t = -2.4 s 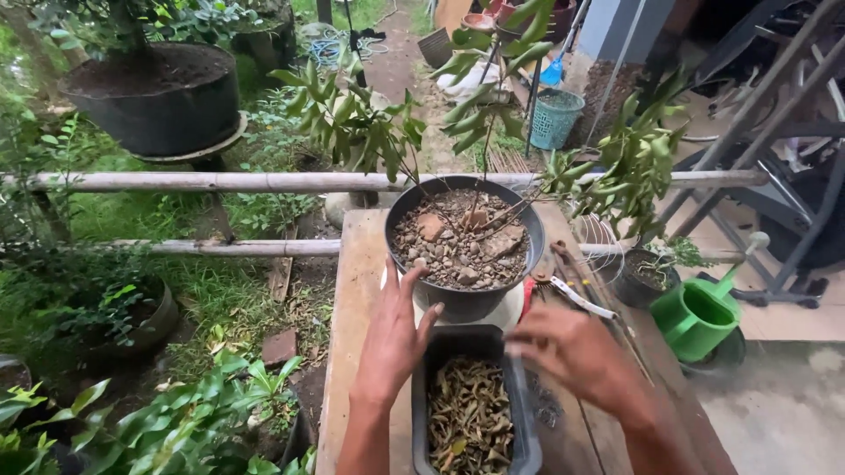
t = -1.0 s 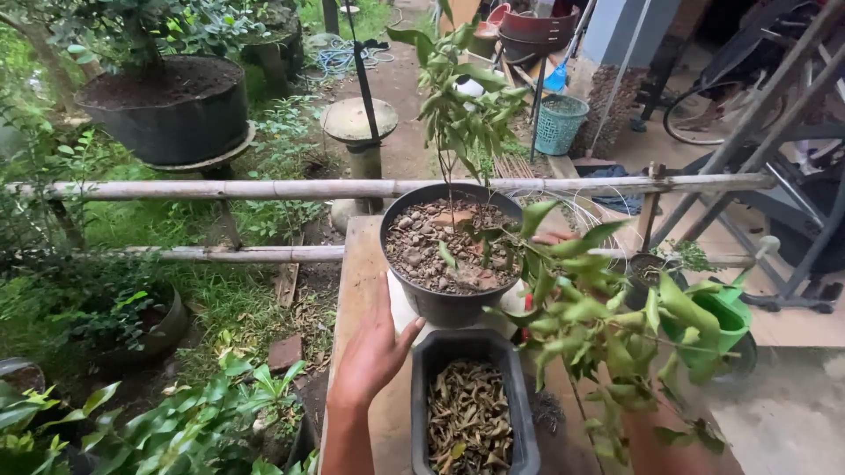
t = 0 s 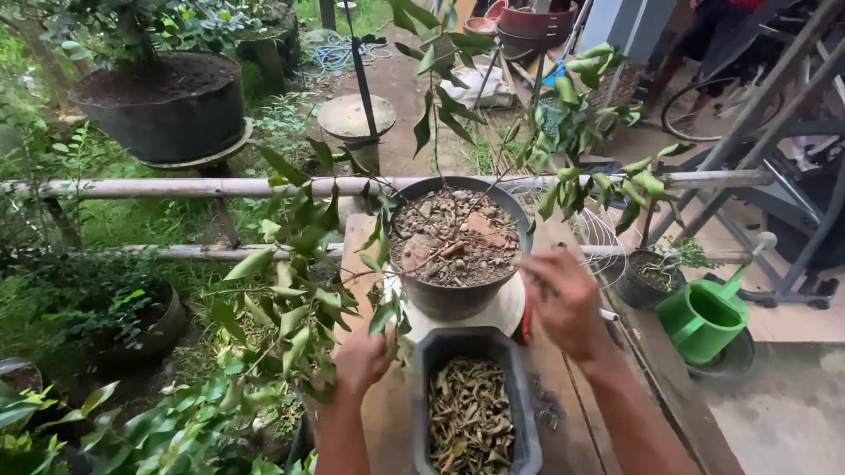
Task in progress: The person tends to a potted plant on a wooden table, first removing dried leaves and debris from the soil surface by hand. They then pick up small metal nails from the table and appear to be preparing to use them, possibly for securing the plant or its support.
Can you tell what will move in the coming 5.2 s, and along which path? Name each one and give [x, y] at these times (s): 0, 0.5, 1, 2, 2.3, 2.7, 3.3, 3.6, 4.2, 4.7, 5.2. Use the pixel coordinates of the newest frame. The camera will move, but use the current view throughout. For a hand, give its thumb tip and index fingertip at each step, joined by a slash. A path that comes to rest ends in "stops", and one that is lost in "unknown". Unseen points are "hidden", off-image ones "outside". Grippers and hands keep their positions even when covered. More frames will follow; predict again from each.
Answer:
leafy plant in round black pot: [457, 247] [454, 247] [454, 245] [474, 245] [467, 249] stops
left hand: [396, 330]/[381, 350] [423, 314]/[410, 334] [415, 309]/[382, 280] [426, 314]/[392, 265] [428, 317]/[394, 272] [429, 322]/[399, 275] [434, 327]/[410, 281] stops
right hand: [526, 275]/[518, 260] [519, 277]/[505, 263] [464, 330]/[460, 285] [493, 288]/[473, 266] [483, 243]/[481, 237] [483, 245]/[478, 254] [487, 245]/[472, 232] [486, 252]/[478, 247] [484, 248]/[480, 238] [468, 331]/[471, 335] [432, 252]/[427, 252]

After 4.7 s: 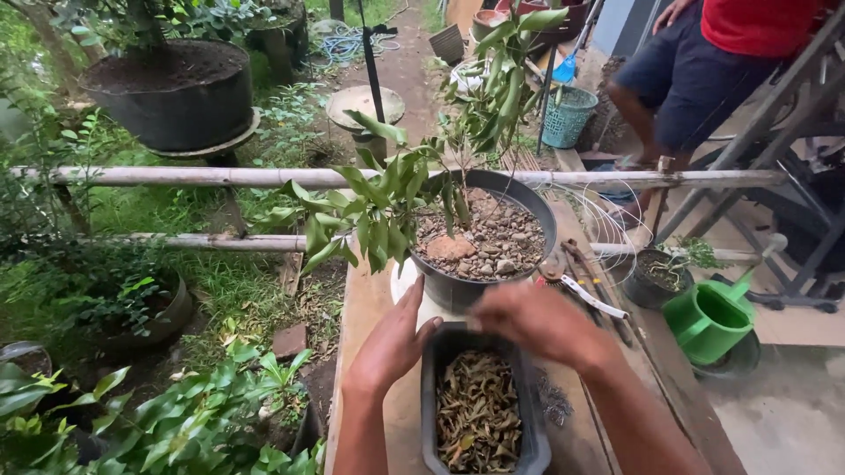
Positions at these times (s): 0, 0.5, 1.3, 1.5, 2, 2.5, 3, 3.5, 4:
left hand: [440, 323]/[421, 276] [439, 323]/[421, 276] [448, 323]/[423, 273] [450, 326]/[425, 272] [449, 327]/[425, 272] [449, 328]/[428, 277] [449, 329]/[428, 281] [435, 340]/[429, 347] [434, 341]/[431, 342]
right hand: [476, 325]/[478, 330] [440, 245]/[435, 246] [500, 295]/[502, 283] [497, 264]/[494, 248] [517, 326]/[520, 321] [492, 260]/[495, 254] [509, 269]/[504, 249] [525, 260]/[525, 250] [512, 258]/[509, 247]

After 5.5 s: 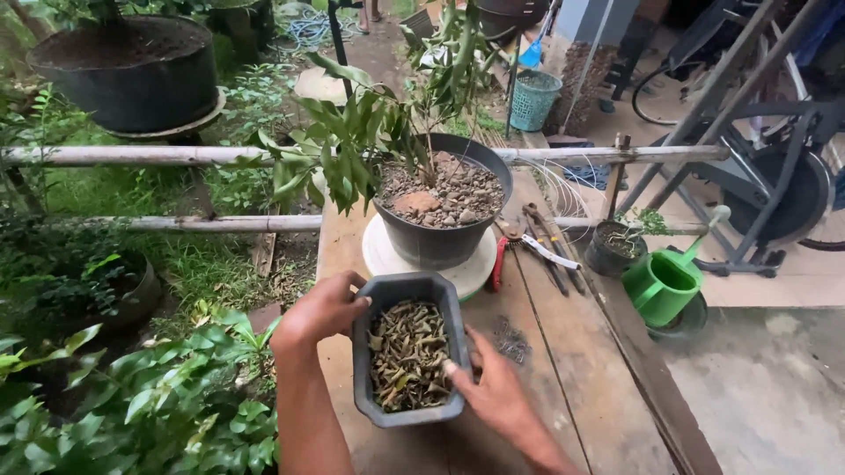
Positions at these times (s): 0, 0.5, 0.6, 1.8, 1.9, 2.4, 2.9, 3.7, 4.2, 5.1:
dark plastic tray of dried leaves: [411, 348] [557, 247] [553, 237] [537, 225] stops
small gray-brown clump: hidden [408, 339] [408, 339] hidden hidden hidden hidden [478, 333] [485, 342] [396, 313]
left hand: [367, 301]/[370, 295] [394, 286]/[385, 260] [391, 285]/[380, 260] [436, 197]/[435, 198] [429, 200]/[430, 204] [434, 198]/[432, 186] [467, 337]/[474, 329] [484, 345]/[483, 324] [486, 351]/[484, 348] [406, 310]/[408, 305]
right hand: [444, 365]/[464, 325] [586, 261]/[593, 237] [585, 247]/[592, 224] [594, 279]/[581, 280] [580, 280]/[566, 289] [531, 312]/[533, 317] [538, 345]/[540, 348] [489, 341]/[486, 342] [497, 352]/[494, 355] [503, 335]/[514, 313]

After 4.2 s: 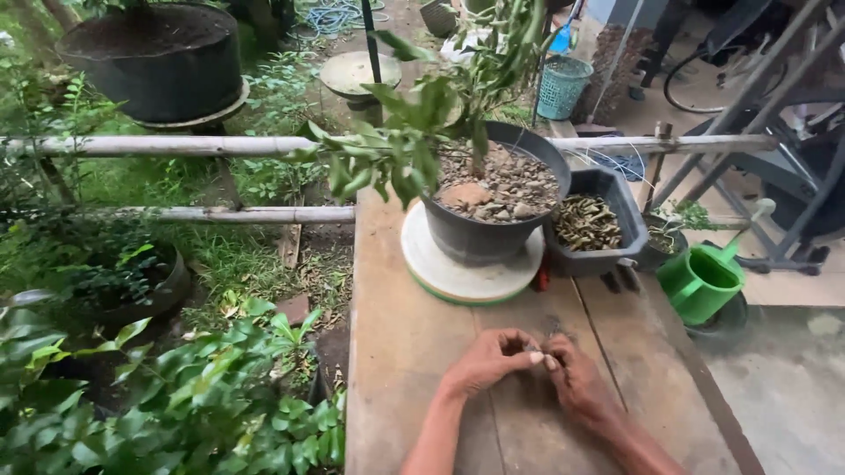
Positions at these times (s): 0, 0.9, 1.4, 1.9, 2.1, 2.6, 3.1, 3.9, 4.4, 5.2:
small gray-brown clump: [541, 348] [443, 314] [462, 314] [466, 316] [459, 312] hidden hidden [451, 306] [464, 322] [463, 311]
left hand: [542, 358]/[539, 354] [451, 311]/[452, 306] [460, 316]/[462, 308] [463, 313]/[464, 309] [452, 309]/[458, 312] [454, 309]/[474, 327] [460, 320]/[459, 320] [457, 310]/[450, 309] [467, 325]/[462, 327] [468, 312]/[458, 303]
right hand: [549, 358]/[544, 360] [556, 340]/[567, 317] [542, 333]/[546, 328] [474, 322]/[469, 305] [462, 326]/[459, 302] [470, 313]/[467, 312] [467, 311]/[461, 311] [459, 300]/[458, 304] [471, 311]/[472, 315] [473, 298]/[465, 308]

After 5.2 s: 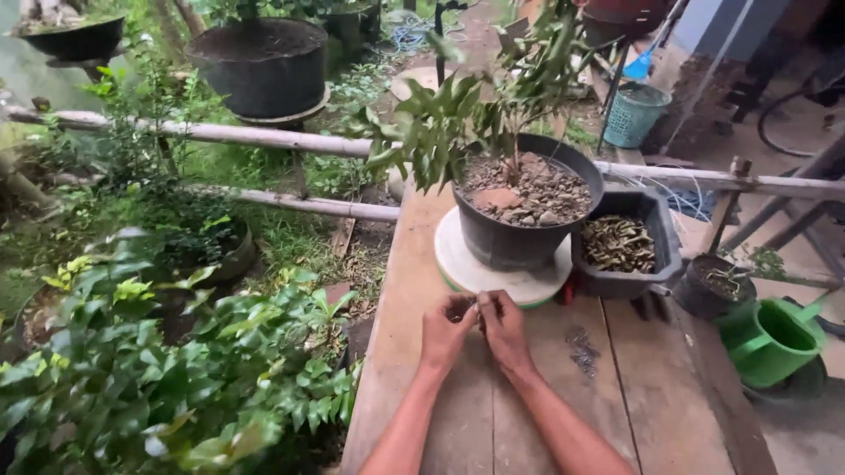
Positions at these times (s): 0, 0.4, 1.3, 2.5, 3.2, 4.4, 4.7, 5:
small gray-brown clump: [473, 303] [471, 302] [473, 301] [471, 302] [484, 302] [474, 304] [475, 306] [451, 304]
right hand: [485, 293]/[476, 303] [476, 299]/[478, 308] [480, 298]/[481, 305] [483, 295]/[481, 302] [496, 288]/[489, 302] [473, 301]/[476, 311] [478, 299]/[480, 308] [522, 266]/[535, 244]

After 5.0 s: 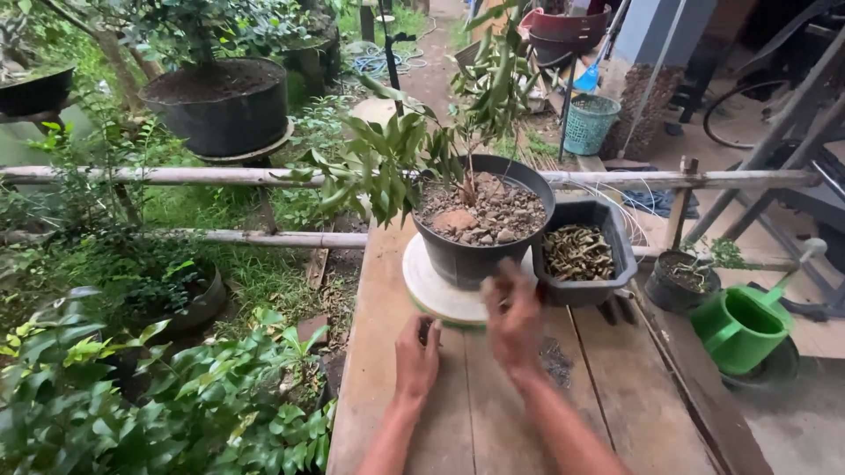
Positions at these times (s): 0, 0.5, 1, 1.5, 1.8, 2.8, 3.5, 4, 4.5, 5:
small gray-brown clump: [424, 330] [429, 330] [431, 332] [429, 331] [421, 327] [435, 336] [446, 329] [443, 331] [450, 327] [455, 327]
right hand: [487, 286]/[498, 263] [498, 237]/[503, 247] [466, 264]/[474, 237] [482, 254]/[493, 252] [463, 279]/[475, 254] [468, 315]/[463, 327] [456, 318]/[457, 329] [451, 322]/[448, 329] [457, 317]/[453, 319] [461, 315]/[458, 320]

